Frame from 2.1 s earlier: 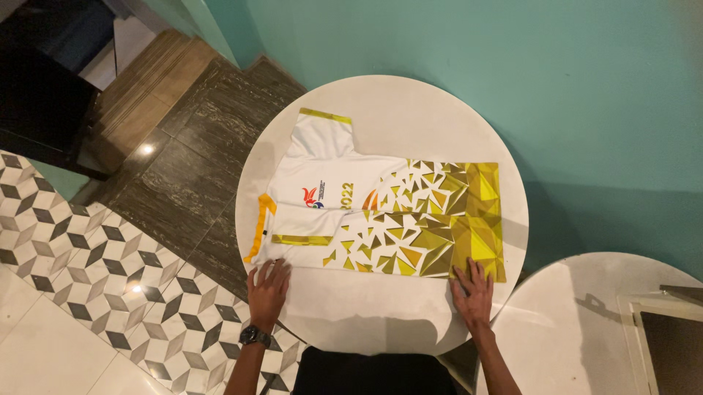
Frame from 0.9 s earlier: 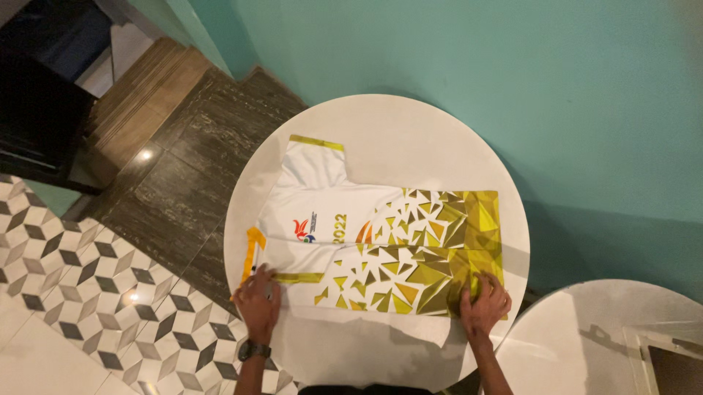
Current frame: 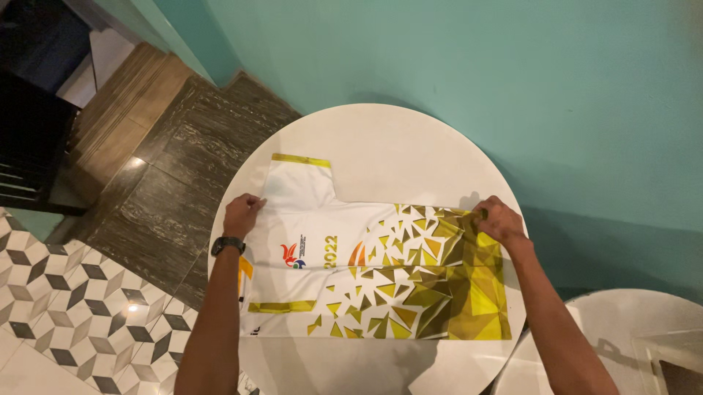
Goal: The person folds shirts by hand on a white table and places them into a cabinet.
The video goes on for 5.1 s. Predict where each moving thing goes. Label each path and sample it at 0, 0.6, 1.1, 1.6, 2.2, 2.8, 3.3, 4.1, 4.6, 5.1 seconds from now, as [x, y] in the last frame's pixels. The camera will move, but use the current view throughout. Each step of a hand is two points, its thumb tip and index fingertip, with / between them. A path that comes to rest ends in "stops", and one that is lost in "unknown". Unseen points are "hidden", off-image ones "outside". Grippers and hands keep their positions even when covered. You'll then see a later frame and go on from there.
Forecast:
white jersey with olive-yellow triangle pattern: [371, 266] [365, 290] [367, 289] [367, 293] [365, 297] [370, 297] [368, 299] [362, 299] stops
left hand: [265, 200]/[258, 201] [238, 238]/[237, 234] [241, 287]/[242, 280] [239, 296]/[240, 289] [241, 304]/[244, 288] [260, 287]/[257, 276] [256, 303]/[257, 278] [306, 295]/[296, 268] [308, 297]/[291, 270] [325, 305]/[308, 275]
right hand: [476, 222]/[477, 213] [503, 253]/[502, 248] [494, 299]/[490, 290] [498, 301]/[495, 296] [483, 315]/[477, 301] [324, 288]/[330, 271] [322, 298]/[327, 274] [398, 284]/[408, 261] [463, 288]/[475, 267] [481, 294]/[509, 292]

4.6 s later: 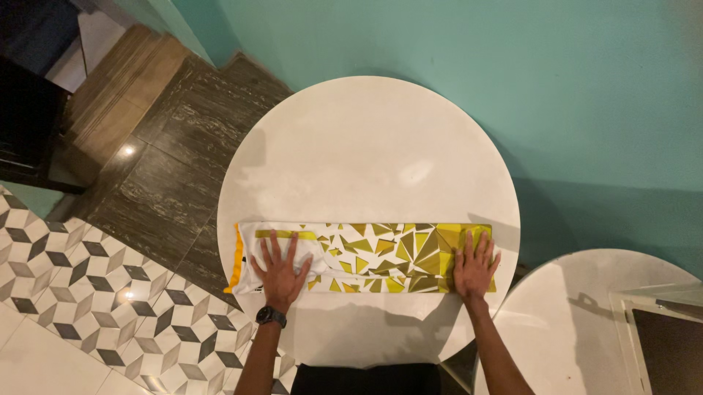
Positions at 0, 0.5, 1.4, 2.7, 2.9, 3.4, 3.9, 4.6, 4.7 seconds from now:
white jersey with olive-yellow triangle pattern: [362, 258] [363, 255] [332, 250] [320, 251] [324, 251] [349, 244] stops
left hand: [310, 259]/[294, 234] [327, 266]/[310, 238] [379, 244]/[379, 236] [322, 248]/[317, 232] [325, 269]/[315, 249] [333, 270]/[325, 241] [333, 324]/[325, 305] [318, 256]/[315, 252] [320, 255]/[314, 252]
right hand: [457, 250]/[469, 230] [475, 256]/[501, 254] [381, 268]/[396, 231] [389, 226]/[388, 215] [395, 232]/[396, 222] [395, 306]/[392, 297] [388, 306]/[397, 284] [378, 252]/[383, 249] [378, 250]/[386, 245]

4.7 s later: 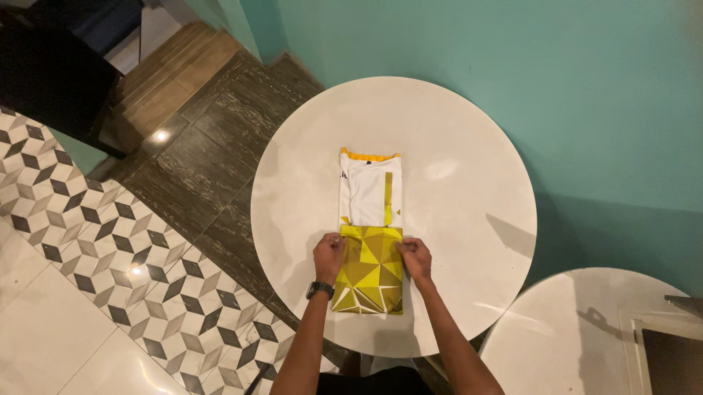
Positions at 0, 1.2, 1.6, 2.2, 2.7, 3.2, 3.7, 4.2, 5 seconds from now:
white jersey with olive-yellow triangle pattern: [370, 233] [372, 233] [373, 237] [371, 250] [370, 250] [370, 250] [373, 248] [373, 247] [372, 255]
left hand: [343, 240]/[337, 236] [358, 293]/[356, 269] [342, 327]/[351, 309] [341, 267]/[337, 247] [342, 255]/[338, 249] [340, 250]/[339, 240] [360, 273]/[363, 252] [328, 312]/[348, 300] [340, 306]/[348, 299]
right hand: [398, 245]/[406, 242] [383, 292]/[391, 266] [393, 327]/[388, 305] [399, 261]/[408, 246] [395, 259]/[401, 256] [396, 256]/[399, 254] [378, 273]/[386, 247] [407, 308]/[389, 289] [412, 312]/[397, 301]

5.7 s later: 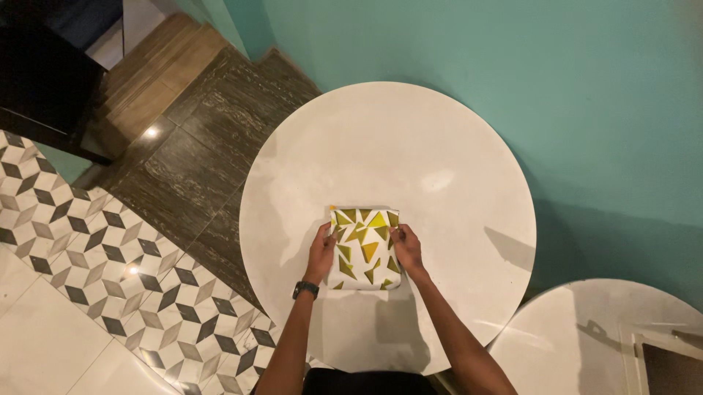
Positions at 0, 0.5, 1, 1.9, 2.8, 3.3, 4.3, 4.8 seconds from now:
white jersey with olive-yellow triangle pattern: [365, 249] [364, 248] [363, 249] [363, 244] [353, 264] [362, 275] [373, 281] [367, 288]
left hand: [336, 236]/[334, 226] [336, 259]/[323, 247] [338, 269]/[327, 251] [343, 257]/[325, 240] [387, 294]/[381, 258] [337, 295]/[322, 277] [348, 280]/[328, 268] [344, 283]/[326, 263]
right hand: [390, 229]/[392, 231] [394, 255]/[405, 244] [390, 257]/[403, 240] [364, 255]/[376, 228] [385, 254]/[374, 256] [387, 284]/[401, 266] [394, 271]/[413, 262] [386, 284]/[400, 266]

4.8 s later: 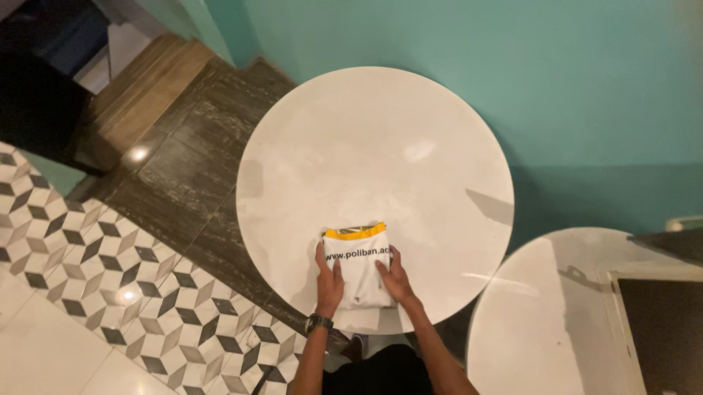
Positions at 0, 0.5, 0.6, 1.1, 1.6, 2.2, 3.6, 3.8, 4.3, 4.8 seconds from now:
white jersey with olive-yellow triangle pattern: [359, 267] [386, 292] [405, 296] [532, 358] outside outside outside outside stops
left hand: [337, 262]/[319, 245] [369, 285]/[372, 264] [388, 287]/[392, 266] [516, 340]/[532, 320] outside outside outside outside outside outside
right hand: [377, 262]/[390, 247] [411, 287]/[407, 271] [430, 295]/[428, 278] [565, 375]/[572, 353] outside outside outside outside outside outside

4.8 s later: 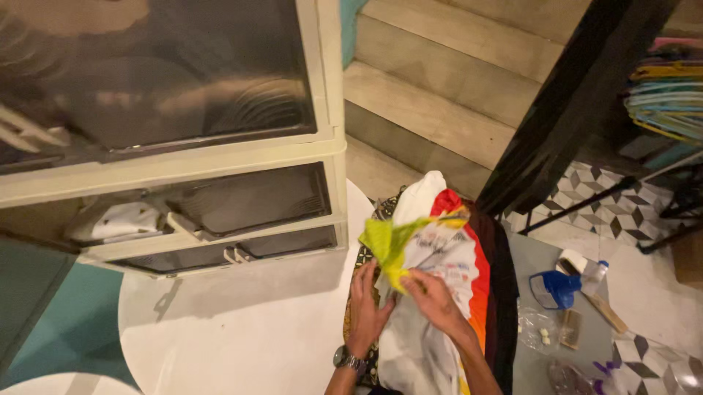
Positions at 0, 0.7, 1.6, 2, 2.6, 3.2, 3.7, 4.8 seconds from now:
white, lime and red Kalimantan Selatan jersey: [436, 274] [262, 371] outside outside outside outside outside outside
left hand: [392, 301]/[377, 264] outside outside unknown
right hand: [410, 279]/[410, 279] [311, 305]/[293, 302] outside outside outside outside outside outside

